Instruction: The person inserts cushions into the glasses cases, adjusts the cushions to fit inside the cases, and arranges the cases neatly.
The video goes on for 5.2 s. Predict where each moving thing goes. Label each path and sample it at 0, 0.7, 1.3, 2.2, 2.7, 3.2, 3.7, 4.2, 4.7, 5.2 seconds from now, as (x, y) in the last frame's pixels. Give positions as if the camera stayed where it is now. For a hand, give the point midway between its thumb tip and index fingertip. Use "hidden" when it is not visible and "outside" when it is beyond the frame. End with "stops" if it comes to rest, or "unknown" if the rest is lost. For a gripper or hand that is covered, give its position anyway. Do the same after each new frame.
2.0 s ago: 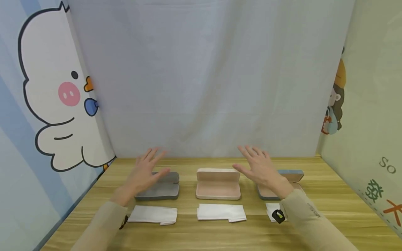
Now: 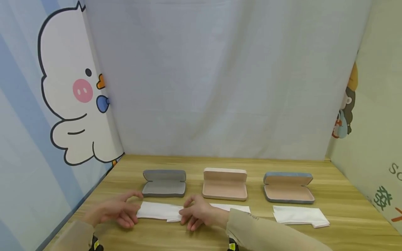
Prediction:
folded white cloth: (160, 211) (161, 211) (161, 210) (163, 196) (163, 189) stops
left hand: (143, 198) (146, 202) (146, 204) (148, 191) (148, 185) (150, 182) (151, 182) (150, 182) (147, 184) (147, 181)
right hand: (180, 204) (179, 207) (178, 207) (179, 192) (178, 187) (178, 184) (179, 183) (179, 185) (181, 186) (182, 181)

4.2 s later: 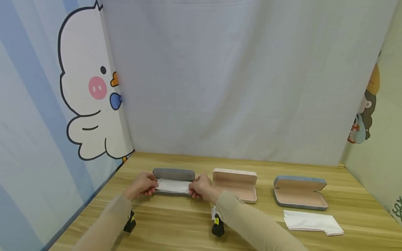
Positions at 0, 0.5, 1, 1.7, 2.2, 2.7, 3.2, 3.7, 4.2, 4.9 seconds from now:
gray glasses case: (174, 177) (174, 177) (174, 177) (173, 180) (175, 181) (175, 183) (175, 185) (176, 186) stops
left hand: (159, 180) (156, 182) (155, 179) (156, 178) (156, 178) (156, 178) (158, 178) (160, 181) (160, 178) (185, 180)
right hand: (188, 184) (189, 186) (191, 181) (187, 183) (187, 184) (187, 184) (187, 184) (187, 184) (187, 180) (194, 178)

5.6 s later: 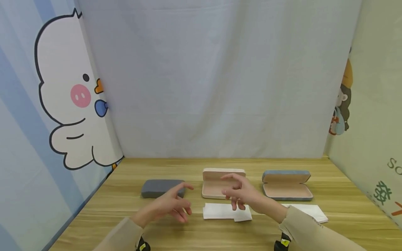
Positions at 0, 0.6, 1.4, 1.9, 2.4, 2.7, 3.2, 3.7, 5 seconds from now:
folded white cloth: (226, 212) (226, 212) (226, 212) (226, 211) (225, 201) (224, 194) (222, 186) (222, 188) (223, 190)
left hand: (192, 191) (199, 200) (204, 206) (205, 208) (204, 198) (204, 191) (203, 182) (203, 185) (203, 181)
right hand: (218, 181) (240, 199) (239, 206) (239, 206) (239, 196) (238, 190) (235, 184) (235, 184) (236, 180)

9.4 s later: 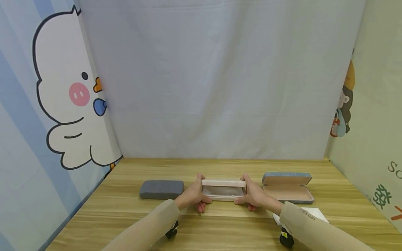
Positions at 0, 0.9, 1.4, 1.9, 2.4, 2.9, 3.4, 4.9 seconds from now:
folded white cloth: (315, 213) (315, 213) (315, 213) (315, 213) (315, 213) (313, 219) (311, 218) (291, 192)
left hand: (207, 186) (206, 185) (236, 185) (263, 204) (272, 211) (276, 216) (277, 215) (267, 191)
right hand: (232, 188) (235, 185) (254, 179) (295, 186) (310, 204) (309, 208) (310, 207) (297, 187)

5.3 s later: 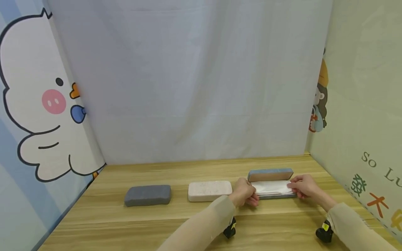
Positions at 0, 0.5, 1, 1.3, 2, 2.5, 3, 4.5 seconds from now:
blue glasses case: (271, 179) (271, 179) (271, 179) (271, 179) (272, 182) (272, 182) (272, 182) (273, 187)
left hand: (250, 187) (247, 189) (242, 183) (247, 184) (250, 182) (250, 183) (251, 184) (252, 186)

